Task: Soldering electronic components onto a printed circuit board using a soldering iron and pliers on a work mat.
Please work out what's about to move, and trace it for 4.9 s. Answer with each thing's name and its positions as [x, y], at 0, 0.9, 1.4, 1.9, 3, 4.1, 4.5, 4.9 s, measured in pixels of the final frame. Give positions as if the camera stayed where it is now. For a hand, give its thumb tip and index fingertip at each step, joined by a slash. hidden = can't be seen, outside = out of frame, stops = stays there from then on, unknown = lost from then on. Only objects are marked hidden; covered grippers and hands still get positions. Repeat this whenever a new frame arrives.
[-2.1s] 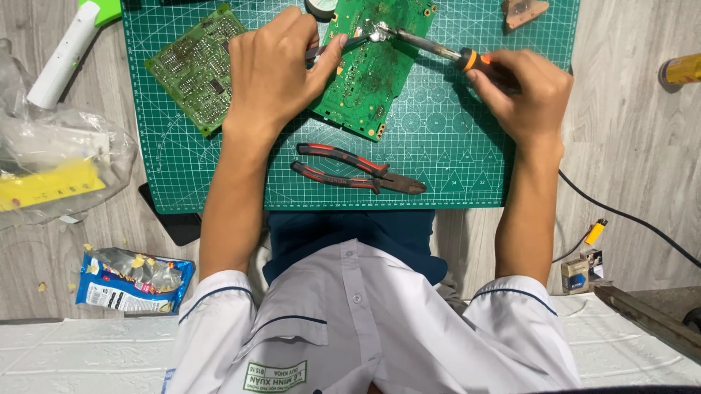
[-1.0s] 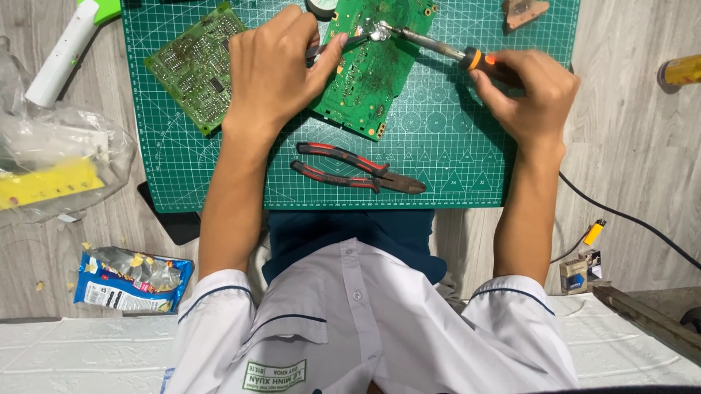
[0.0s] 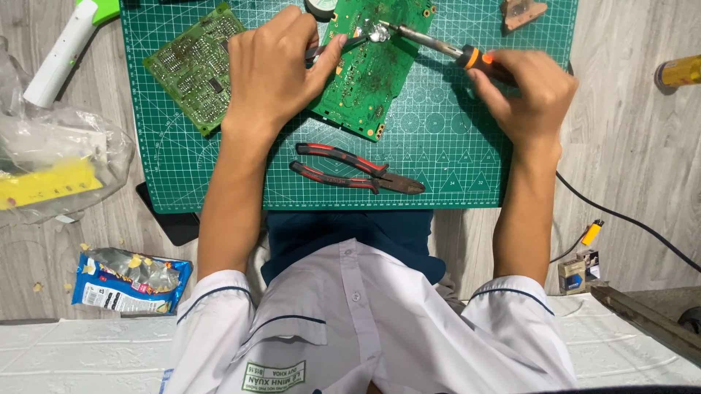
soldering iron with black and orange handle: [469, 57] [473, 54] [493, 37] [490, 22] [487, 23] [486, 39] [486, 51] [486, 48]
left hand: [337, 34]/[303, 52] [345, 35]/[314, 48] [349, 37]/[316, 53] [349, 41]/[318, 55] [350, 40]/[317, 55] [350, 39]/[319, 51] [347, 38]/[318, 53] [325, 43]/[289, 58]
right hand: [476, 64]/[492, 52] [478, 63]/[495, 51] [497, 36]/[517, 30] [508, 18]/[523, 2] [505, 22]/[519, 2] [498, 38]/[512, 19] [496, 53]/[511, 36] [494, 57]/[510, 46]

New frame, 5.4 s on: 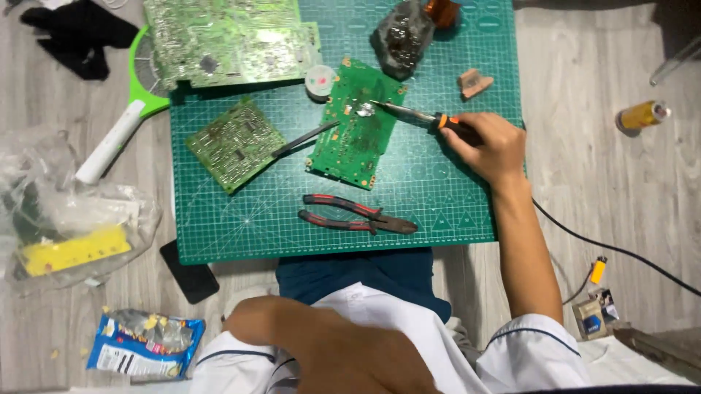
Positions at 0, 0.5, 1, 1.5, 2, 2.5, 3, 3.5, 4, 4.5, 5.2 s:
dark metal tweezers: [306, 138] [306, 138] [306, 138] [306, 138] [308, 138] [314, 127] [329, 133] [332, 127] [330, 125] [337, 135] [336, 135]
left hand: [410, 276]/[418, 255] [409, 304]/[428, 284] [396, 364]/[437, 348] outside [310, 136]/[300, 121] [330, 121]/[327, 115] [341, 129]/[338, 131] [337, 123]/[336, 125] [334, 120]/[332, 120] [343, 126]/[341, 126] [337, 126]/[336, 130]
right hand: [447, 126]/[458, 118] [450, 124]/[463, 115] [446, 128]/[457, 120] [446, 131]/[455, 121] [446, 130]/[457, 124] [444, 131]/[456, 124] [447, 128]/[458, 121] [445, 132]/[458, 125] [445, 138]/[458, 131] stops

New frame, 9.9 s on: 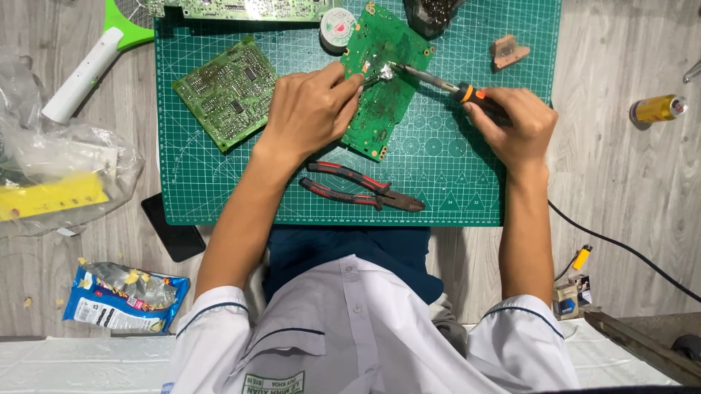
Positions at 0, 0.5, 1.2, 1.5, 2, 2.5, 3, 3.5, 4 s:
dark metal tweezers: [354, 90] [351, 89] [354, 73] stops

